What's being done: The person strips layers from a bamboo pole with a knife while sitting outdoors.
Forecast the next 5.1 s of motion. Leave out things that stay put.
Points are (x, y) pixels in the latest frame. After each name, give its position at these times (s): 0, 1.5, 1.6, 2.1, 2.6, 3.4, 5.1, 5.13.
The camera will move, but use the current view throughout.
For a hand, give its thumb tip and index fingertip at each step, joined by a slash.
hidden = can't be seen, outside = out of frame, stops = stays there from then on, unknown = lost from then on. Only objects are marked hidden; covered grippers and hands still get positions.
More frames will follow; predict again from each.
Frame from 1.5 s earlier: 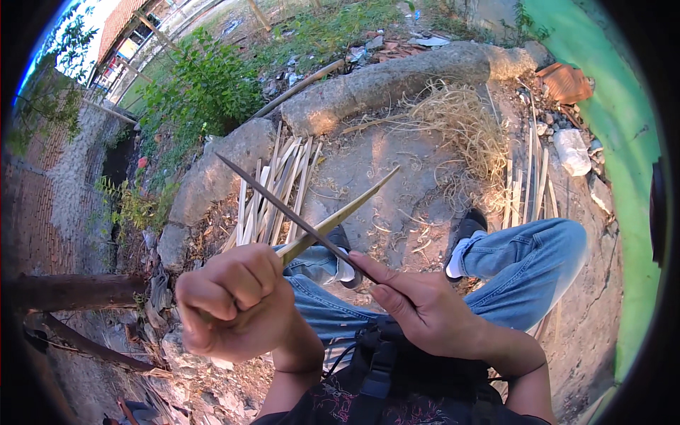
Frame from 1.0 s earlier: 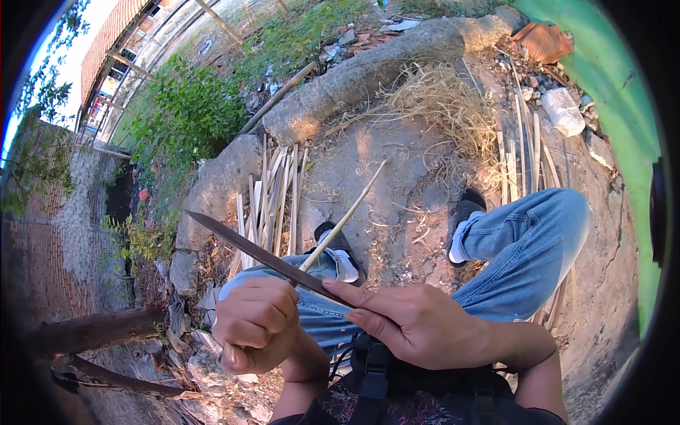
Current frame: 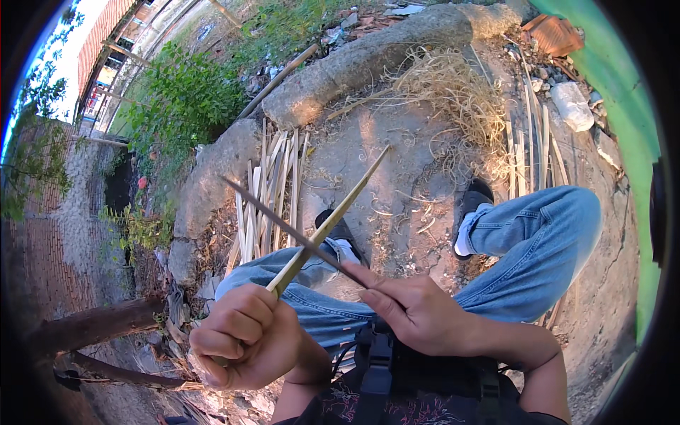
bamboo strip: (325, 229) (326, 234) (327, 235) (320, 225) (310, 216) (293, 226) (276, 221) (273, 223)
knife with wooden handle: (312, 248) (294, 266) (319, 239) (322, 219) (315, 212) (324, 212) (384, 183) (377, 184)
left hand: (199, 362)/(241, 347) (217, 379)/(260, 357) (219, 379)/(262, 357) (200, 358)/(236, 350) (177, 335)/(213, 338) (165, 337)/(208, 335) (155, 314)/(186, 297) (155, 316)/(185, 297)
right hand: (368, 296)/(352, 258) (375, 317)/(354, 274) (380, 304)/(362, 264) (378, 254)/(361, 223) (371, 247)/(359, 222) (372, 247)/(352, 224) (393, 197)/(391, 187) (391, 198)/(388, 188)

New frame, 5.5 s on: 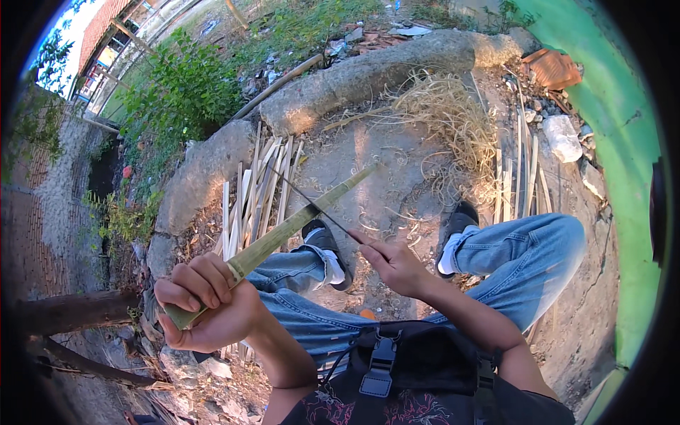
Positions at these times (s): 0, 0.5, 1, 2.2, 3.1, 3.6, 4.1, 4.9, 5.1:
bamboo strip: (285, 229) (293, 224) (290, 215) (285, 216) (275, 220) (286, 230) (283, 232) (266, 220) (262, 223)
knife with wooden handle: (331, 220) (305, 222) (375, 204) (383, 201) (375, 192) (392, 185) (400, 183) (398, 189) (380, 192)
left hand: (155, 318)/(191, 307) (152, 326)/(188, 313) (138, 299)/(179, 299) (126, 273)/(156, 298) (128, 281)/(160, 303) (167, 322)/(173, 315) (167, 326)/(174, 319) (121, 273)/(152, 281) (121, 271)/(152, 280)
right hand: (363, 248)/(352, 227) (357, 253)/(349, 229) (385, 223)/(383, 211) (384, 210)/(383, 203) (382, 199)/(381, 195) (394, 189)/(392, 185) (397, 186)/(395, 183) (394, 197)/(394, 193) (395, 199)/(395, 195)

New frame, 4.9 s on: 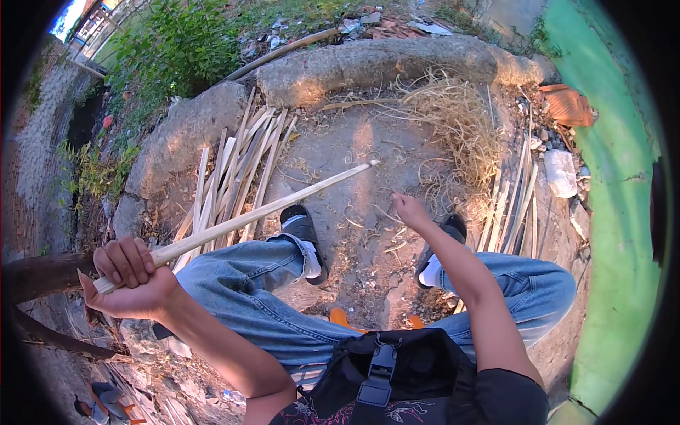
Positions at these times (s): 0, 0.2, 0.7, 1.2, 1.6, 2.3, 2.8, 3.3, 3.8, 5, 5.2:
bamboo strip: (251, 217) (245, 219) (247, 223) (250, 221) (248, 219) (254, 221) (249, 218) (245, 222) (228, 249) (246, 253) (246, 246)
knife with wooden handle: (390, 190) (370, 189) (373, 189) (384, 184) (371, 181) (384, 185) (371, 182) (373, 181) (294, 225) (318, 223) (371, 203)
left hand: (76, 275)/(112, 284) (77, 271)/(111, 282) (80, 274)/(112, 284) (90, 278)/(120, 283) (83, 281)/(117, 288) (92, 278)/(122, 284) (86, 286)/(117, 293) (79, 283)/(118, 289) (96, 298)/(135, 293) (105, 311)/(145, 310) (104, 306)/(143, 301)
right hand: (385, 197)/(385, 192) (385, 200)/(385, 194) (384, 197)/(382, 191) (385, 188)/(386, 181) (377, 186)/(376, 183) (380, 197)/(378, 191) (381, 194)/(380, 197) (380, 192)/(379, 189) (328, 257)/(322, 237) (347, 238)/(342, 229) (370, 224)/(368, 218)

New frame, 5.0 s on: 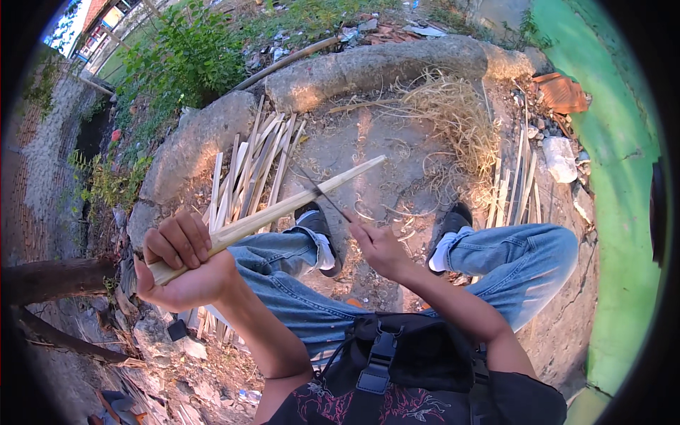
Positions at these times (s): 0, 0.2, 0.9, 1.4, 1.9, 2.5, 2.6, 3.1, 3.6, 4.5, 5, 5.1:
bamboo strip: (278, 210) (279, 203) (361, 263) (385, 287) (386, 283) (391, 273) (388, 272) (363, 261) (352, 251) (376, 253) (366, 173) (364, 176)
knife with wooden handle: (337, 208) (384, 191) (309, 273) (332, 304) (327, 307) (348, 283) (353, 278) (364, 235) (325, 253) (404, 187) (374, 114) (366, 106)
left hand: (138, 260)/(177, 265) (137, 255)/(177, 257) (241, 357)/(264, 331) (281, 388)/(300, 360) (307, 394)/(306, 363) (311, 392)/(307, 369) (308, 389)/(305, 364) (261, 369)/(268, 351) (232, 358)/(244, 345) (331, 411)/(329, 382) (349, 319)/(316, 256) (272, 179)/(260, 159)
right hand: (364, 220)/(359, 214) (384, 210)/(382, 205) (377, 317)/(357, 284) (395, 336)/(374, 303) (397, 328)/(377, 300) (394, 312)/(373, 290) (397, 299)/(377, 278) (386, 266)/(374, 248) (377, 273)/(362, 256) (404, 194)/(397, 200) (372, 168)/(368, 133) (369, 169)/(358, 127)

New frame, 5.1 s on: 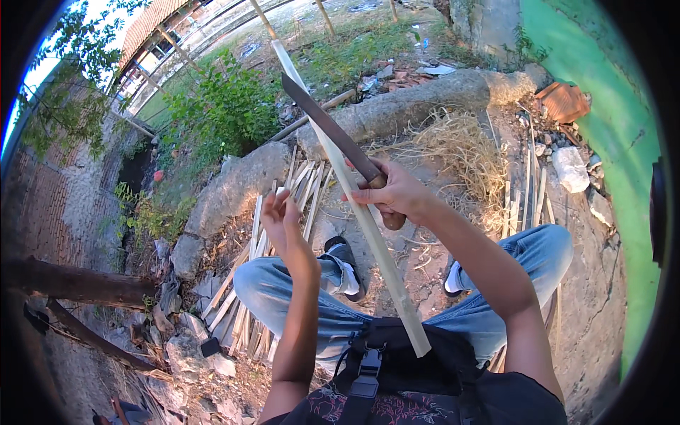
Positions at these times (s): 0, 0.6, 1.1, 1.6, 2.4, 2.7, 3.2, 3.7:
bamboo strip: (355, 200) (259, 202) (252, 219) (263, 208) (298, 231) stops
knife with wooden handle: (351, 150) (373, 160) (373, 207) (387, 229) (366, 235) (367, 240) (369, 247) (367, 240)
left hand: (288, 201)/(282, 191) (244, 189)/(252, 177) (242, 205)/(255, 193) (278, 191)/(286, 206) (221, 214)/(243, 231) (220, 217)/(245, 237) stops
right hand: (355, 193)/(350, 166) (388, 194)/(393, 162) (391, 234)/(391, 214) (392, 239)/(391, 227) (383, 248)/(379, 238) (384, 252)/(380, 243) (382, 255)/(378, 245) (379, 253)/(375, 246)

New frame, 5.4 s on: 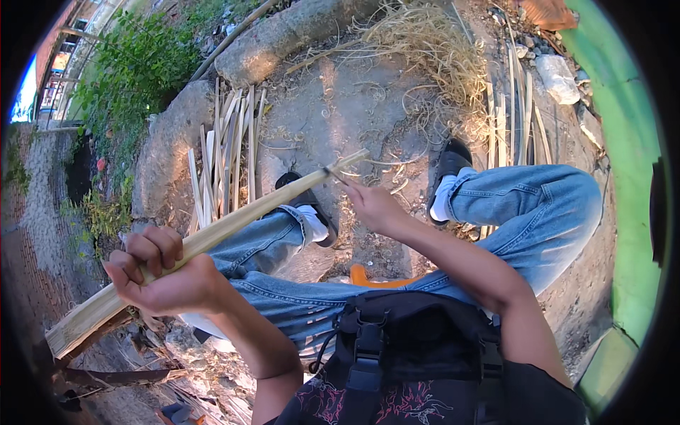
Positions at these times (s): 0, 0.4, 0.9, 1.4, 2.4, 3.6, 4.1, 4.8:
bamboo strip: (220, 231) (215, 239) (218, 235) (218, 235) (217, 233) (198, 233) (191, 234) (194, 229)
knife with wooden handle: (340, 180) (291, 189) (354, 174) (319, 176) (382, 175) (340, 183) (303, 176) (285, 177)
left hand: (102, 263)/(140, 274) (102, 267)/(138, 281) (104, 264)/(141, 281) (106, 262)/(141, 280) (109, 260)/(141, 280) (88, 262)/(120, 283) (82, 263)/(117, 283) (84, 256)/(115, 279)
right hand: (347, 188)/(343, 179) (333, 204)/(328, 192) (362, 189)/(363, 181) (341, 192)/(337, 175) (379, 188)/(378, 180) (348, 194)/(343, 185) (337, 193)/(333, 184) (325, 195)/(319, 185)

